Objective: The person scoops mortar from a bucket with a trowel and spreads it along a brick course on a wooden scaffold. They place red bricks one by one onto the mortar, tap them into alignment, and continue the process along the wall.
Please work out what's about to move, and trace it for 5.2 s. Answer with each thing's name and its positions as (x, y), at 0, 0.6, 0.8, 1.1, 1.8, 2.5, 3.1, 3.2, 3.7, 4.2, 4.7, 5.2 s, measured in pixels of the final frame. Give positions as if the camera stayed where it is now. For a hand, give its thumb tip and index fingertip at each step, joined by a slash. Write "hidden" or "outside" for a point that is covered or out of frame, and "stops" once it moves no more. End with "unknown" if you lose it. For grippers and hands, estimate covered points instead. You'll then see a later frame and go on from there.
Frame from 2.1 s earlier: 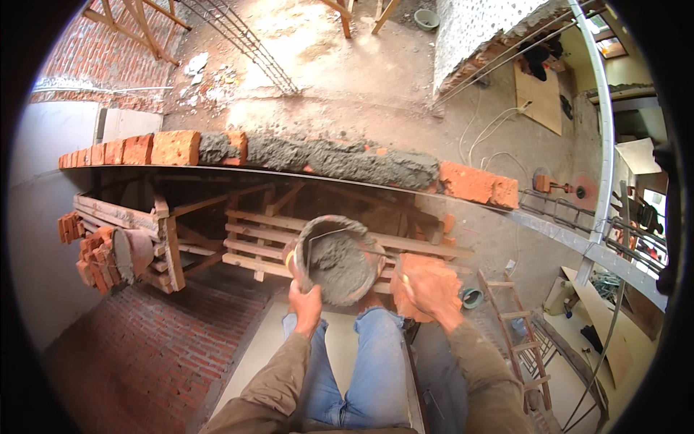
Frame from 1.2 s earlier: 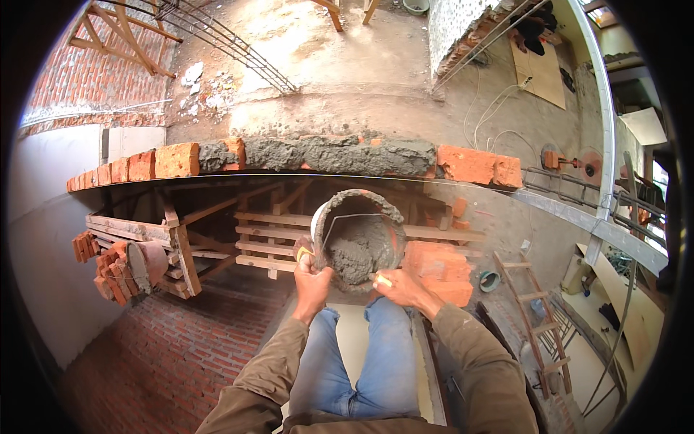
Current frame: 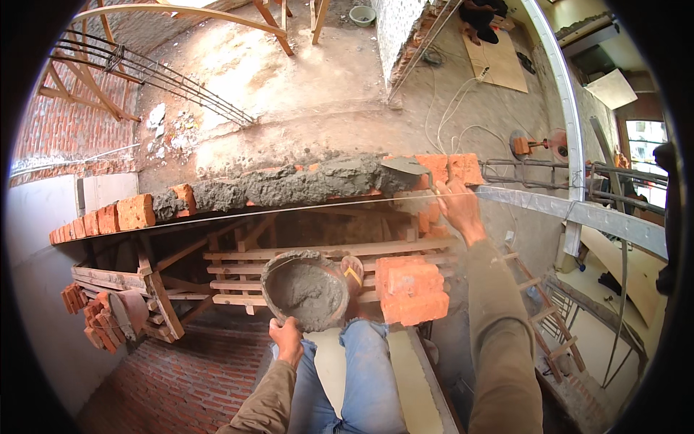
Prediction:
white mortar bucket: (306, 290) (317, 271) (311, 269) (309, 275) (330, 267) (345, 265) (311, 293) (310, 296) (331, 275) (334, 261) (333, 264) (342, 270)
wooden-handled trowel: (416, 171) (329, 290) (350, 283) (322, 303) (344, 297) (376, 290) (449, 180) (453, 171) (377, 273) (353, 281) (373, 283) (335, 305)
left hand: (295, 319)/(285, 321) (296, 300)/(290, 285) (290, 298)/(285, 283) (282, 296)/(279, 284) (303, 297)/(300, 287) (322, 296)/(316, 291) (297, 321)/(288, 320) (294, 322)/(286, 321) (313, 303)/(303, 286) (309, 284)/(301, 258) (305, 284)/(300, 257) (308, 281)/(308, 261)
right hand: (439, 196)/(438, 182) (334, 296)/(342, 290) (357, 292)/(364, 285) (328, 314)/(332, 315) (351, 305)/(355, 304) (395, 297)/(399, 296) (463, 193)/(465, 186) (468, 194)/(470, 182) (394, 299)/(397, 285) (349, 293)/(356, 297) (371, 306)/(377, 291) (343, 320)/(344, 321)

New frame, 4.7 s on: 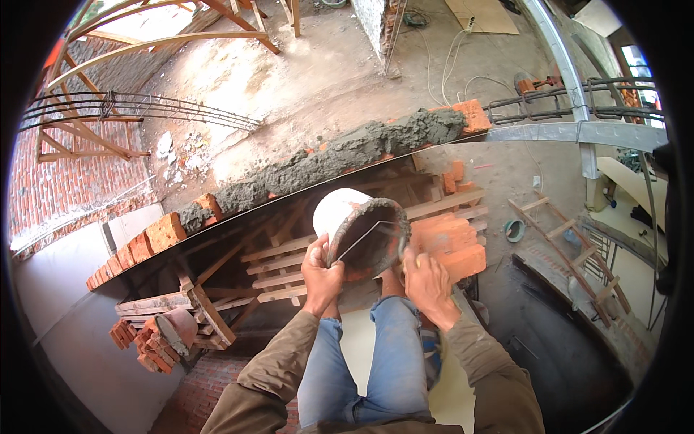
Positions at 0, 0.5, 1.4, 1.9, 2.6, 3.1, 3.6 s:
white mortar bucket: (361, 233) (372, 238) (324, 284) (332, 297) (328, 296) (320, 305) (318, 304)
wooden-handled trowel: (403, 245) (372, 274) (458, 138) (467, 168) (442, 151) (363, 180) (352, 181)
left hand: (337, 259)/(327, 234) (340, 256)/(337, 236) (305, 309)/(298, 307) (311, 321)/(302, 321) (314, 324)/(303, 326) (307, 331)/(298, 334) (309, 332)/(301, 334)
right hand: (406, 268)/(409, 252) (381, 288)/(383, 289) (461, 138)/(451, 139) (471, 172)/(461, 176) (449, 151)/(443, 164) (371, 182)/(369, 197) (358, 186)/(357, 199)

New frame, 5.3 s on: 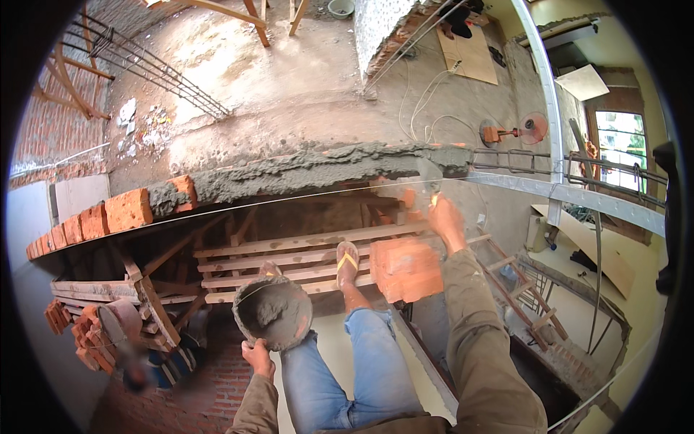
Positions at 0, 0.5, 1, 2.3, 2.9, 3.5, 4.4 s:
white mortar bucket: (272, 312) (302, 304) (297, 302) (292, 304) (296, 307) (278, 309) (269, 312)
wooden-handled trowel: (432, 181) (417, 193) (393, 189) (479, 230) (451, 147) (250, 170) (350, 185)
left hand: (262, 341)/(253, 344) (289, 332)/(279, 335) (285, 330)/(276, 331) (280, 333)/(273, 333) (287, 336)/(280, 338) (277, 339)/(269, 340) (269, 341)/(264, 342)
right hand: (430, 206)/(437, 200) (424, 219)/(431, 210) (397, 217)/(405, 202) (474, 245)/(477, 248) (461, 164)/(461, 161) (252, 199)/(256, 196) (359, 199)/(366, 199)

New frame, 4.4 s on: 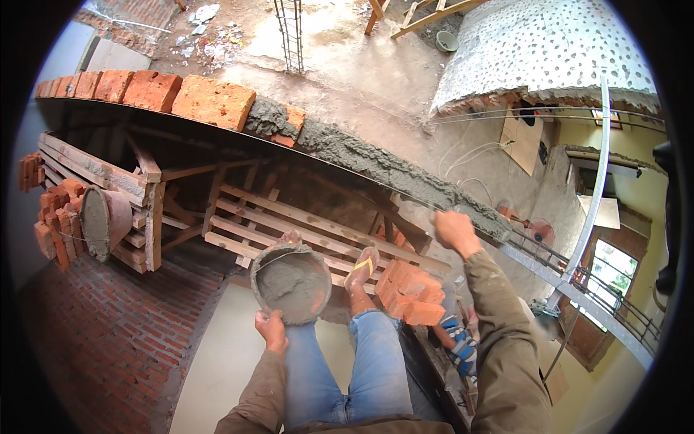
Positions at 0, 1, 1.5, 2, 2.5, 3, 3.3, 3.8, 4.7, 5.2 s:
white mortar bucket: (291, 283) (317, 243) (352, 251) (378, 254) (367, 256) (325, 293) (335, 289) (358, 257) (338, 261) (309, 249)
wooden-handled trowel: (437, 209) (320, 271) (350, 281) (409, 271) (458, 280) (480, 242) (455, 232) (388, 292) (346, 286) (356, 249)
left hand: (279, 312)/(271, 311) (292, 266)/(282, 238) (323, 268)/(320, 237) (354, 270)/(354, 239) (344, 272)/(340, 250) (300, 307)/(297, 299) (310, 303)/(308, 297) (339, 275)/(327, 256) (313, 276)/(303, 256) (289, 277)/(279, 278)
right hand: (440, 224)/(442, 227) (327, 289)/(331, 282) (360, 297)/(355, 290) (405, 295)/(411, 290) (456, 302)/(457, 298) (487, 244)/(481, 242) (462, 234)/(456, 231) (398, 317)/(401, 314) (356, 298)/(359, 295) (379, 273)/(377, 266)

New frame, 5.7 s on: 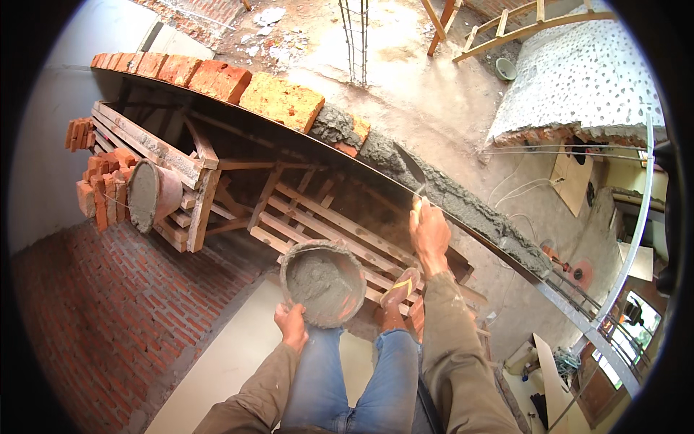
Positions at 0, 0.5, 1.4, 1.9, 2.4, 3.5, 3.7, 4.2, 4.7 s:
white mortar bucket: (322, 283) (324, 286) (323, 284) (329, 283) (336, 276) (395, 275) (411, 280) (415, 281) (368, 285)
wooden-handled trowel: (415, 177) (388, 173) (408, 194) (369, 200) (432, 264) (350, 282) (390, 282) (363, 295) (421, 219)
left hand: (301, 307)/(293, 303) (302, 309)/(294, 305) (301, 307)/(293, 303) (306, 306)/(298, 303) (316, 296)/(309, 289) (361, 286)/(365, 259) (386, 292)/(387, 262) (383, 290)/(378, 286) (344, 303)/(335, 299)
right hand: (413, 213)/(422, 203) (387, 188)/(390, 196) (409, 216)/(418, 218) (384, 229)/(389, 223) (444, 284)/(445, 279) (412, 322)/(415, 313) (437, 321)/(440, 317) (438, 339)/(437, 333) (465, 267)/(469, 257)

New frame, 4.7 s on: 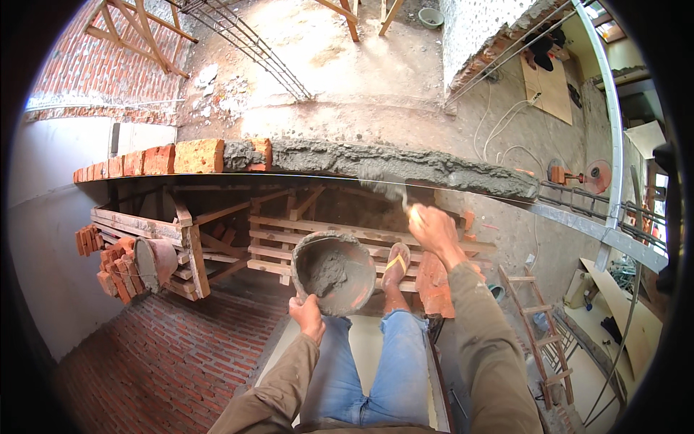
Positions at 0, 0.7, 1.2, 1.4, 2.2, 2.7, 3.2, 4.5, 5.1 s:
white mortar bucket: (333, 273) (320, 283) (330, 275) (335, 283) (356, 274) (362, 265) (326, 269) (353, 302) (336, 299)
wooden-handled trowel: (397, 194) (403, 185) (441, 183) (449, 185) (479, 226) (343, 283) stops
red brick: hidden hidden hidden hidden hidden (456, 288) (456, 291) (323, 145) (313, 147)
left hand: (315, 296)/(306, 295) (299, 305)/(288, 306) (306, 299)/(294, 300) (310, 303)/(297, 303) (331, 291)/(324, 287) (330, 288)/(325, 280) (313, 297)/(306, 293) (352, 334)/(344, 337) (335, 333)/(327, 334)
right hand: (413, 222)/(415, 210) (407, 211)/(418, 210) (457, 213)/(466, 212) (467, 211)/(476, 212) (499, 254)/(497, 255) (445, 289)/(450, 293) (467, 296)/(454, 299) (343, 158)/(314, 132) (338, 164)/(309, 140)

